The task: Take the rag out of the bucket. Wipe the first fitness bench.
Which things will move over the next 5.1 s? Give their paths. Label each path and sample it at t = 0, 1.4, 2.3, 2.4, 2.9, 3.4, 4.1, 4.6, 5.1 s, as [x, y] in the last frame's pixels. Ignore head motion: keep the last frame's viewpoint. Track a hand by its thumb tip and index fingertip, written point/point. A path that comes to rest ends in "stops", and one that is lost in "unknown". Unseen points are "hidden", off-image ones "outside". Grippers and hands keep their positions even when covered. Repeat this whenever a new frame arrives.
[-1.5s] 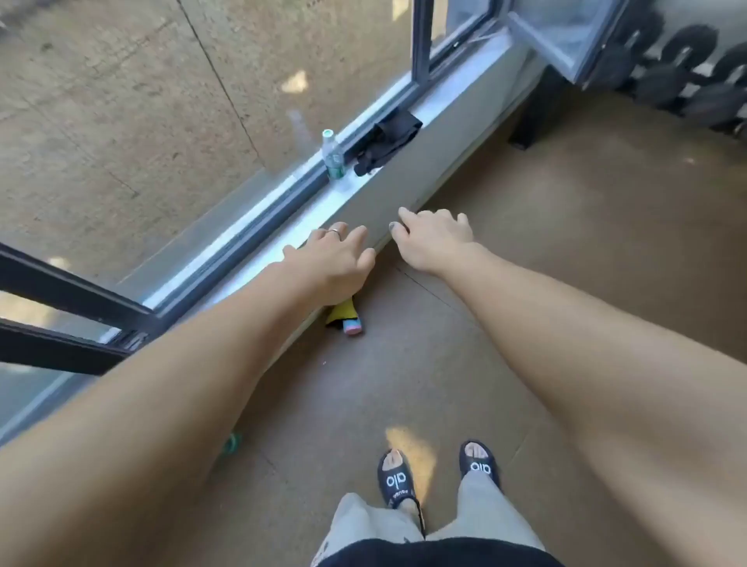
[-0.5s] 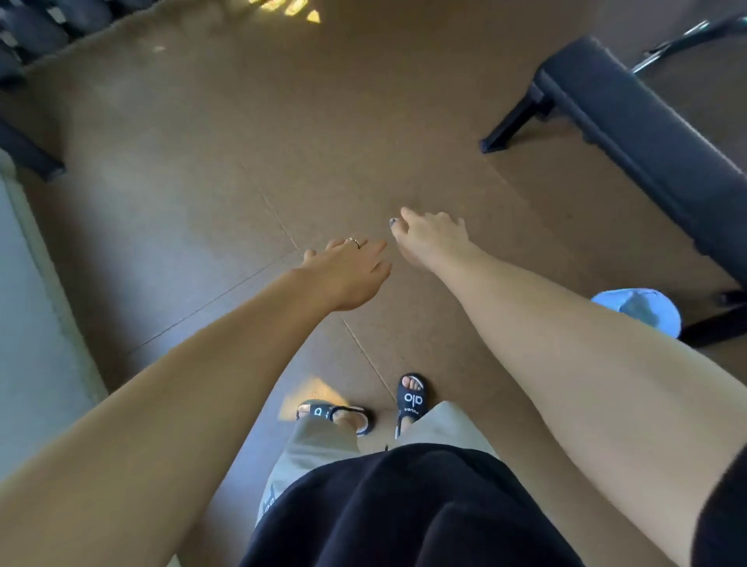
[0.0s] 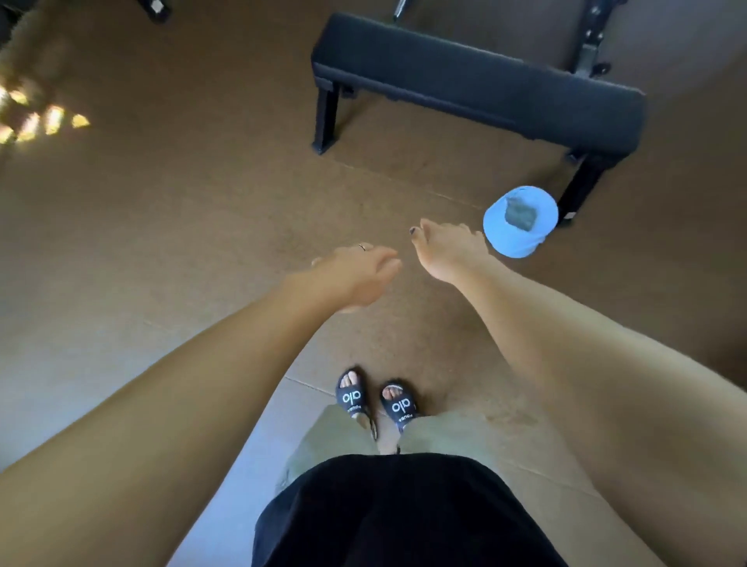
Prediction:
gray-green rag: [521, 214] [521, 214] [515, 220] [519, 213] [623, 104] [590, 119] [599, 111] [595, 117] [587, 121]
left hand: [398, 258]/[392, 250] [551, 158]/[548, 157] [557, 147]/[561, 139] [557, 135]/[564, 123] [555, 122]/[557, 110] [555, 113]/[554, 110] stops
right hand: [421, 228]/[428, 242] [540, 187]/[547, 183] [525, 212]/[528, 211] [527, 206]/[527, 208] [613, 110]/[619, 108] [571, 117]/[574, 107] [586, 113]/[579, 102] [581, 119]/[576, 108] [575, 124]/[571, 112]

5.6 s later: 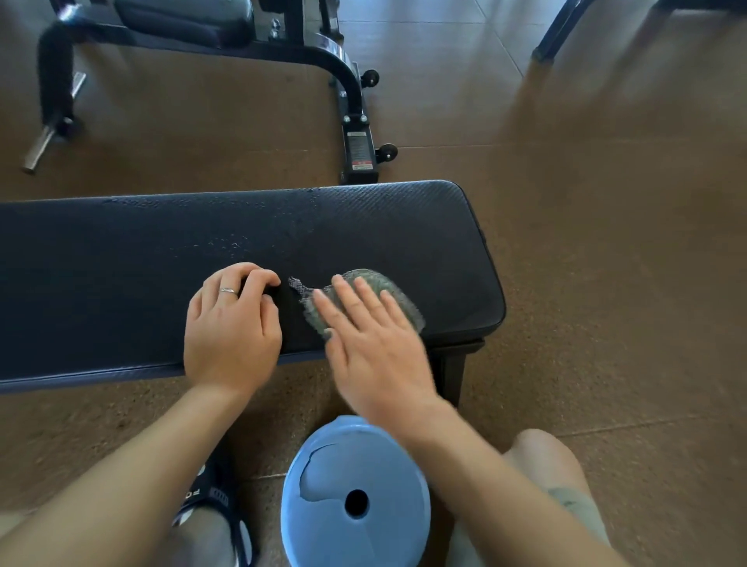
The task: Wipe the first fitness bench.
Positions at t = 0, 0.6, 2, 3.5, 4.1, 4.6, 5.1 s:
gray-green rag: [363, 303] [400, 301] [421, 256] [425, 199] [437, 202] [439, 188] [367, 294]
left hand: [258, 300]/[268, 287] [267, 298]/[271, 288] [283, 292]/[289, 279] [283, 290]/[289, 278] [283, 293]/[288, 280] [290, 291]/[290, 280] [273, 292]/[284, 278]
right hand: [333, 330]/[325, 289] [400, 299]/[401, 263] [392, 264]/[399, 228] [419, 197]/[421, 174] [439, 197]/[443, 179] [438, 178]/[457, 167] [332, 297]/[355, 258]

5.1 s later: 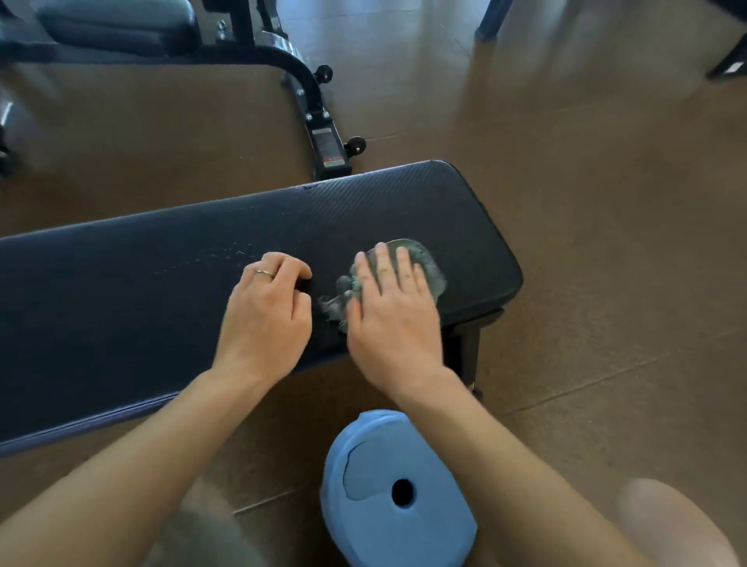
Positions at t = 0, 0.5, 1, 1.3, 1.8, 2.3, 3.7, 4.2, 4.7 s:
gray-green rag: [389, 281] [326, 294] [307, 294] [407, 255] [371, 249] [296, 226] [236, 230] [259, 250] [268, 266]
left hand: [293, 294]/[301, 278] [197, 321]/[197, 308] stops
right hand: [355, 289]/[369, 246] [289, 299]/[310, 257] [267, 301]/[288, 259] [378, 251]/[399, 222] [337, 250]/[355, 219] [263, 234]/[271, 201] [205, 252]/[202, 221] [229, 266]/[225, 234] [338, 216]/[352, 183]

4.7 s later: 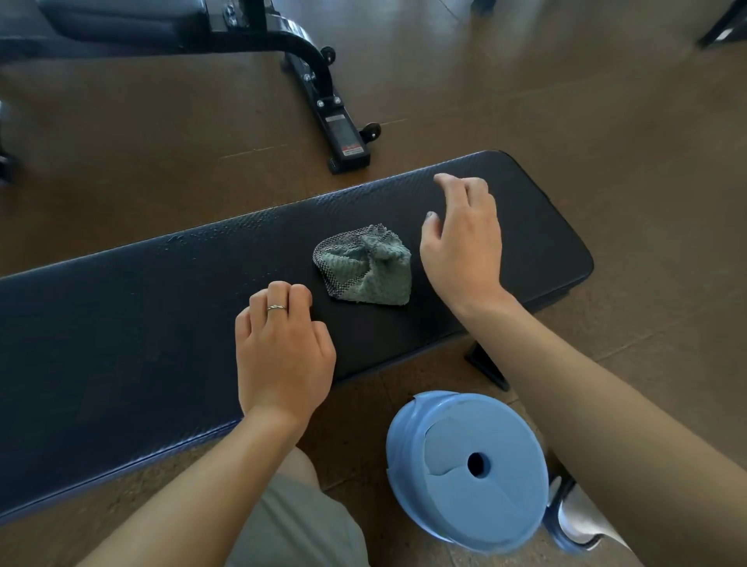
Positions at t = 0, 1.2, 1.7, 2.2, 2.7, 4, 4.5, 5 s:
gray-green rag: [366, 267] [398, 181] [383, 239] [328, 315] [288, 343] [313, 217] [331, 261] [348, 223]
left hand: [304, 324]/[303, 312] [303, 327]/[303, 312] [299, 325]/[303, 309] [214, 343]/[216, 325] [213, 348]/[217, 326] [207, 346]/[216, 327] [216, 346]/[220, 327] [218, 344]/[222, 330]
right hand: [431, 215]/[441, 182] [401, 184]/[394, 167] [389, 257]/[376, 229] [340, 343]/[326, 314] [300, 381]/[285, 346] [291, 241]/[293, 211] [301, 290]/[312, 261] [334, 233]/[341, 211]

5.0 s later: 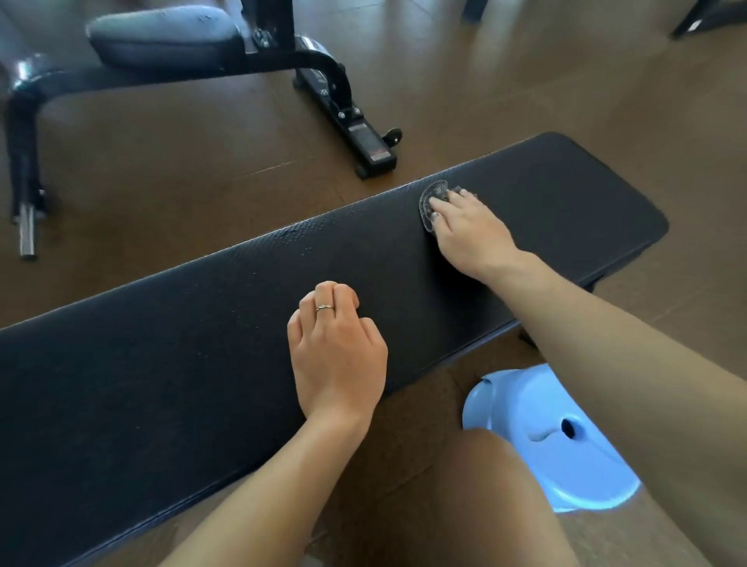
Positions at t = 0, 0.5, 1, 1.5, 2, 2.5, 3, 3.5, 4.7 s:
gray-green rag: [440, 206] [336, 211] [327, 205] [415, 192] [341, 288] [347, 275] [329, 291] [273, 350] [146, 425]
left hand: [355, 321]/[355, 309] [351, 325]/[349, 313] [353, 317]/[350, 312] [360, 316]/[355, 316] [226, 380]/[218, 360] [228, 387]/[220, 357] [220, 390]/[219, 360] [218, 394]/[218, 360] [62, 461]/[39, 423]
right hand: [436, 213]/[432, 195] [352, 222]/[335, 209] [335, 233]/[334, 241] [409, 213]/[406, 200] [335, 269]/[326, 263] [336, 296]/[326, 266] [340, 302]/[319, 279] [295, 363]/[261, 342] [148, 469]/[122, 425]

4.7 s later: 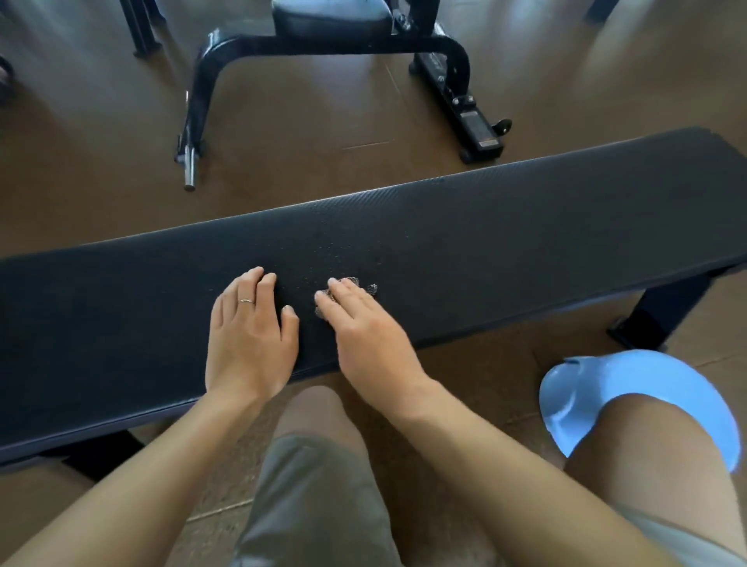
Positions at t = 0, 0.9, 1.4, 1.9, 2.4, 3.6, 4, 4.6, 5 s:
gray-green rag: [345, 293] [374, 256] [382, 261] [362, 264] [448, 236] [371, 195] [291, 205] [314, 229] [378, 252]
left hand: [283, 307]/[265, 281] [277, 309]/[268, 280] [278, 310]/[267, 281] [279, 310]/[269, 280] [278, 311]/[269, 280] [280, 311]/[269, 283] [279, 311]/[269, 283] [180, 321]/[166, 297] [178, 326]/[168, 299]
right hand: [345, 324]/[328, 291] [392, 219]/[381, 209] [351, 299]/[336, 283] [341, 274]/[366, 231] [458, 248]/[458, 227] [390, 196]/[376, 183] [299, 214]/[296, 211] [311, 254]/[313, 236] [385, 270]/[386, 248]

